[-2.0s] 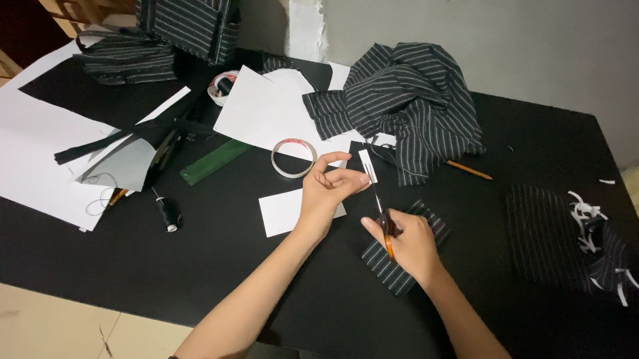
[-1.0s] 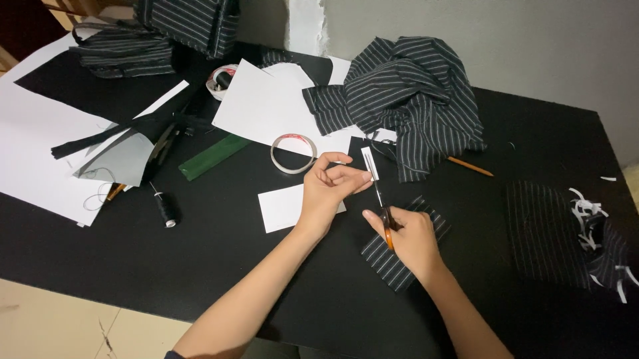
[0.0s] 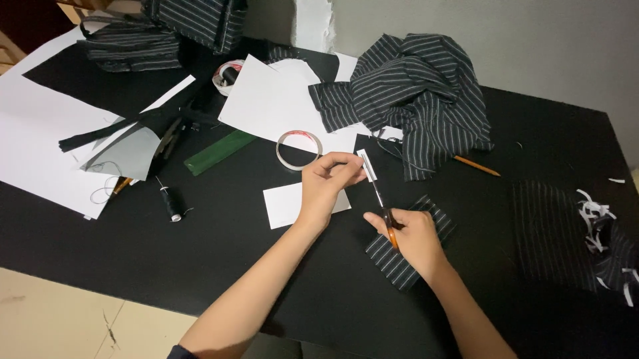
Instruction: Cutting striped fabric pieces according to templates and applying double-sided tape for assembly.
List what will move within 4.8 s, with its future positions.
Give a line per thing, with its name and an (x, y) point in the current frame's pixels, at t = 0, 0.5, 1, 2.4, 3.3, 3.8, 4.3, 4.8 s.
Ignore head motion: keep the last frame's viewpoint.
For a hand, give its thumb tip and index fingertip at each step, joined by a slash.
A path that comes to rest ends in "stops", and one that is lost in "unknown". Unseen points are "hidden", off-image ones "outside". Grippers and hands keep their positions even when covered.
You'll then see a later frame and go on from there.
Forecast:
orange-handled scissors: (384, 211) (384, 212) (382, 210) (409, 189) (422, 180) stops
small white paper rectangle: (303, 202) (303, 202) (303, 202) (303, 202) (303, 202) (303, 202) (303, 201) (324, 233)
narrow white tape strip: (369, 166) (368, 166) (363, 165) (352, 154) (389, 183) (423, 168) (433, 153) (403, 166)
narrow white tape strip: (364, 167) (363, 167) (360, 166) (345, 156) (374, 193) (351, 174) (267, 173) (295, 201)
left hand: (362, 162)/(360, 159) (360, 162)/(360, 157) (357, 161)/(358, 158) (330, 144)/(341, 150) (370, 169)/(378, 183) (349, 149)/(359, 170) (272, 227)/(265, 175) (305, 249)/(295, 201)
right hand: (368, 218)/(382, 239) (368, 217)/(383, 238) (363, 216)/(382, 237) (391, 207)/(425, 205) (397, 195)/(397, 195) (432, 182)/(435, 177) (423, 187)/(432, 165) (407, 196)/(407, 175)

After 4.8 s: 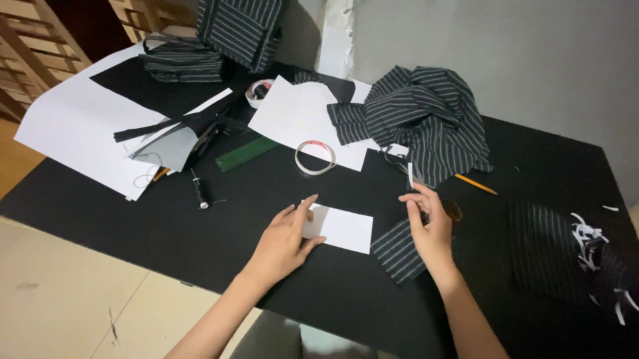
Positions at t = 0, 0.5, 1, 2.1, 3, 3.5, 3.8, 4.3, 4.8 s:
small white paper rectangle: (337, 228) (344, 231) (330, 258) (325, 258) stops
narrow white tape strip: (410, 176) (369, 184) (346, 214) (323, 220) stops
narrow white tape strip: (315, 197) (299, 192) (320, 194) (300, 206) (301, 205) stops
left hand: (320, 240)/(314, 197) (315, 242)/(298, 190) (314, 232)/(318, 197) (310, 249)/(299, 209) (310, 248)/(300, 208) (311, 249)/(300, 209) (310, 249)/(301, 208) (310, 249)/(309, 206) (314, 249)/(311, 210)
right hand: (412, 202)/(414, 183) (379, 205)/(371, 194) (357, 238)/(351, 227) (337, 221)/(339, 228) (337, 219)/(341, 228) (338, 221)/(341, 229) (338, 221)/(339, 228) (338, 222)/(339, 228) (328, 218)/(340, 227)

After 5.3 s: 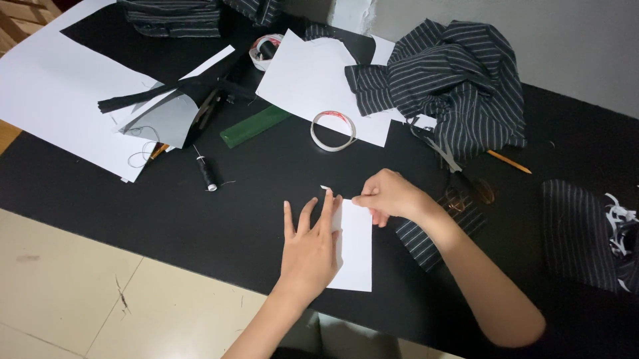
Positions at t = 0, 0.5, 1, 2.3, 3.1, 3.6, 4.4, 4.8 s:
small white paper rectangle: (350, 245) (350, 245) (347, 235) (359, 232) (416, 168) (413, 156) (401, 168) (395, 182)
narrow white tape strip: (326, 187) (330, 185) (332, 194) (438, 150) (441, 140) (464, 138) (489, 143) (449, 148)
left hand: (339, 237)/(336, 195) (337, 233)/(337, 193) (316, 219)/(328, 191) (365, 240)/(359, 195) (390, 156)/(385, 147) (376, 141)/(376, 141) (380, 152)/(380, 150) (393, 156)/(387, 152)
right hand: (352, 199)/(364, 211) (373, 207)/(392, 214) (374, 201)/(381, 208) (447, 165)/(439, 158) (424, 172)/(440, 150) (442, 170)/(463, 152) (468, 167)/(491, 153) (445, 168)/(451, 158)

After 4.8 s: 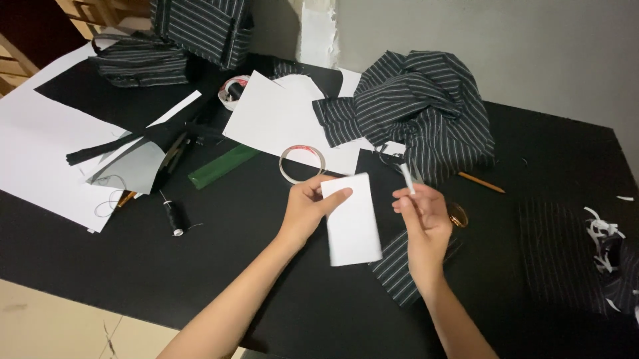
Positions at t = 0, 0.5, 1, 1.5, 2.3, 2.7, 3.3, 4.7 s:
small white paper rectangle: (351, 219) (356, 241) (359, 249) (360, 253) (359, 256) (364, 254) (353, 226) (339, 263)
thin roll of double-sided tape: (302, 166) (302, 166) (302, 166) (302, 166) (302, 166) (302, 166) (302, 166) (326, 157)
narrow white tape strip: (407, 179) (368, 201) (367, 204) (368, 208) hidden hidden hidden hidden
left hand: (352, 192)/(348, 187) (362, 209)/(375, 203) (364, 209)/(379, 206) (369, 214)/(379, 209) (368, 205)/(381, 208) (368, 210)/(381, 208) (346, 187)/(353, 183) (313, 174)/(310, 172)
right hand: (405, 199)/(411, 189) (376, 211)/(376, 213) (378, 212)/(378, 214) (377, 211)/(377, 214) (372, 211)/(377, 214) (374, 209)/(380, 214) (396, 196)/(396, 197) (440, 193)/(445, 191)

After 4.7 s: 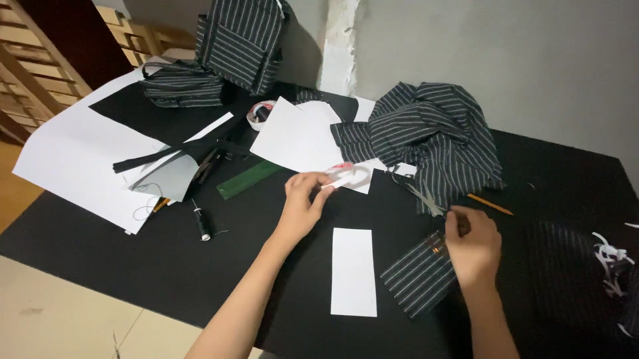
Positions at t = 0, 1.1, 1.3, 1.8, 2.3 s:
orange-handled scissors: (441, 214) (445, 218) (455, 223) (451, 231) (453, 222)
thin roll of double-sided tape: (344, 176) (376, 210) (369, 207) (360, 216) (337, 194)
left hand: (333, 189)/(330, 188) (381, 229)/(384, 228) (379, 228)/(382, 221) (380, 229)/(386, 215) (349, 192)/(350, 189)
right hand: (451, 212)/(456, 211) (409, 227)/(406, 206) (410, 225)/(408, 215) (404, 225)/(405, 221) (422, 228)/(410, 222)

